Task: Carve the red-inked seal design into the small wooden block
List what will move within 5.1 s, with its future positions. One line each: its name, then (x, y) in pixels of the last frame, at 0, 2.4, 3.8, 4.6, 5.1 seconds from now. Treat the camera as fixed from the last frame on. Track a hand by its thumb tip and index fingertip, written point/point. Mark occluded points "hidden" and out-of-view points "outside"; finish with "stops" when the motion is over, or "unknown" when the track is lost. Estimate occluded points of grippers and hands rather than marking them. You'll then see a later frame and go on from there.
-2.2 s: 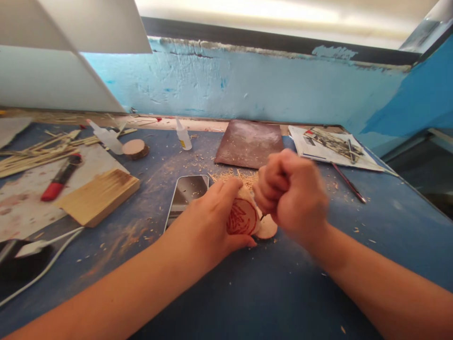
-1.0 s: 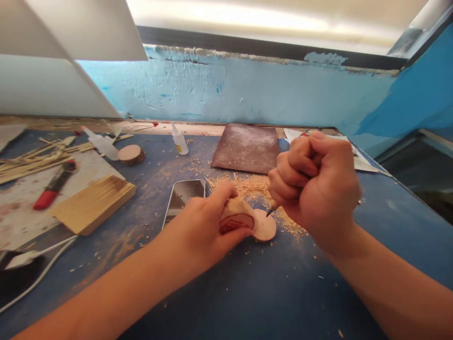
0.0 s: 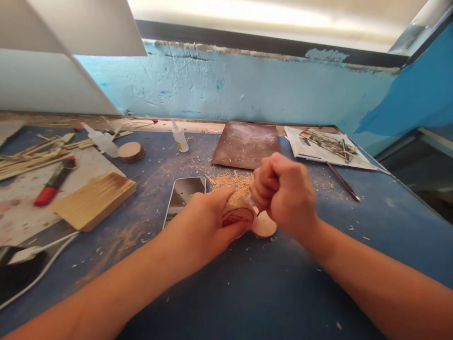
wooden-handled carving knife: (258, 212) (287, 179) (269, 198) (268, 201) (266, 203)
left hand: (250, 224)/(243, 221) (257, 226)/(251, 221) (257, 226)/(252, 221) unknown
right hand: (277, 143)/(288, 184) (299, 117)/(306, 167) (258, 96)/(284, 167) (278, 91)/(322, 176) (261, 107)/(296, 191)

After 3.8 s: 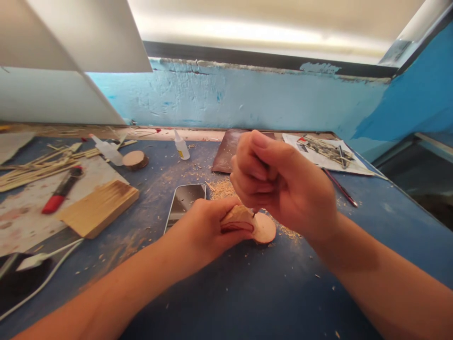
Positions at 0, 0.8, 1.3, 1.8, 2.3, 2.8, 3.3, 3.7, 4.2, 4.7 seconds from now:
right hand: (245, 126)/(269, 182) (262, 119)/(298, 190) (249, 131)/(279, 203) (254, 123)/(284, 191) (263, 112)/(300, 185) (252, 131)/(282, 203) (256, 123)/(291, 197) (253, 126)/(288, 201) (257, 124)/(293, 198) (280, 110)/(315, 177)

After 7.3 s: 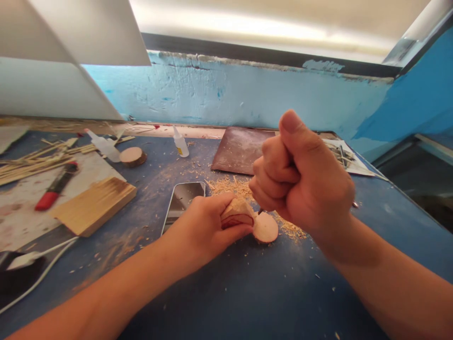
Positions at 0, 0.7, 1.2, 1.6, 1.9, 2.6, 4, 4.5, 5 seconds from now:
small wooden block with red-inked design: (237, 212) (238, 212) (238, 212) (237, 213) (238, 215) (237, 214) (240, 218) (238, 217) (233, 197)
wooden-handled carving knife: (260, 210) hidden hidden hidden (259, 207) (252, 212) (259, 205) (277, 198) (278, 191)
left hand: (253, 230)/(245, 226) (253, 228)/(245, 224) (250, 227)/(243, 224) (252, 228)/(245, 226) (253, 229)/(246, 224) (253, 227)/(244, 228) (251, 231)/(236, 231) (251, 232)/(240, 231) (255, 205)/(248, 195)
right hand: (281, 100)/(307, 181) (269, 125)/(284, 192) (268, 127)/(282, 191) (277, 109)/(296, 182) (286, 102)/(298, 181) (276, 102)/(296, 179) (271, 120)/(286, 175) (279, 99)/(301, 166) (250, 211)/(251, 211)

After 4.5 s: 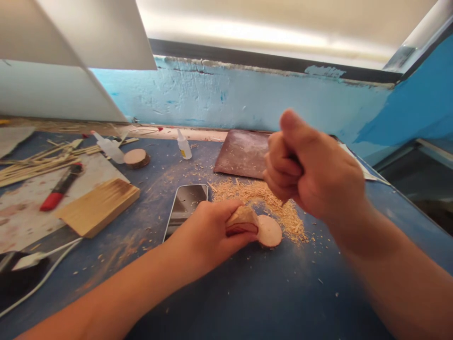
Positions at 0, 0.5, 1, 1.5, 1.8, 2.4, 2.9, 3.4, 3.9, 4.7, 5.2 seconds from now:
small wooden block with red-inked design: (242, 220) (237, 200) (253, 227) (232, 201) (236, 210) (237, 219) (239, 216) stops
wooden-handled carving knife: (284, 202) (284, 195) (284, 189) (284, 184) (287, 179) (292, 191) (291, 213) (292, 201) (280, 203) (275, 202) hidden
left hand: (254, 235)/(243, 234) (259, 208)/(252, 198) (275, 273)/(261, 198) (257, 229)/(236, 182) (257, 243)/(244, 186) (253, 233)/(239, 223) (250, 228)/(249, 223) (251, 228)/(247, 226) (252, 227)/(247, 227) (251, 225)/(242, 229) (251, 225)/(242, 230)
right hand: (287, 107)/(308, 171) (254, 214)/(255, 214) (265, 198)/(252, 197) (313, 158)/(299, 174) (289, 173)/(301, 162) (290, 169)/(287, 174) (302, 185)/(299, 216) (319, 112)/(350, 180) (281, 145)/(295, 156) (273, 162)/(289, 177) (284, 159)/(306, 174)

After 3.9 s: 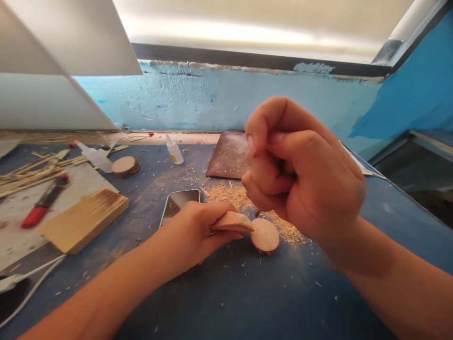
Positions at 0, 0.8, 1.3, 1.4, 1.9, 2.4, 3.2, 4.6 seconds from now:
left hand: (243, 234)/(239, 233) (242, 231)/(233, 235) (242, 232)/(233, 237) (242, 233)/(232, 238) (242, 232)/(233, 237) (243, 231)/(236, 234) (241, 231)/(236, 232) (242, 232)/(228, 244)
right hand: (259, 148)/(268, 161) (253, 166)/(267, 183) (263, 163)/(283, 181) (265, 167)/(290, 182) (261, 170)/(277, 192) (257, 169)/(269, 188) (259, 178)/(274, 183) (256, 171)/(267, 197)

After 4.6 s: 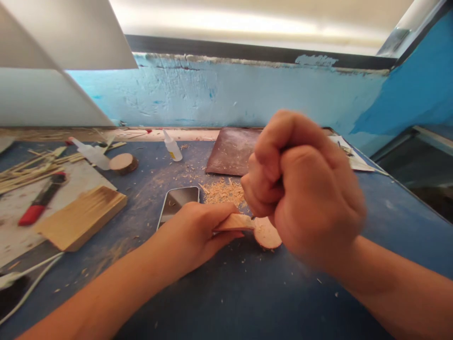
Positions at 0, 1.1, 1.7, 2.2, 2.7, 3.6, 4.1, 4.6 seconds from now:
left hand: (241, 230)/(227, 242) (241, 231)/(232, 241) (241, 232)/(228, 241) (236, 232)/(234, 241) (238, 232)/(237, 237) (237, 230)/(231, 237) (232, 237)/(235, 231) unknown
right hand: (255, 168)/(266, 195) (257, 171)/(269, 200) (275, 166)/(299, 198) (252, 177)/(265, 210) (250, 185)/(263, 219) (253, 175)/(263, 197) (245, 158)/(244, 171) (234, 194)/(240, 222)

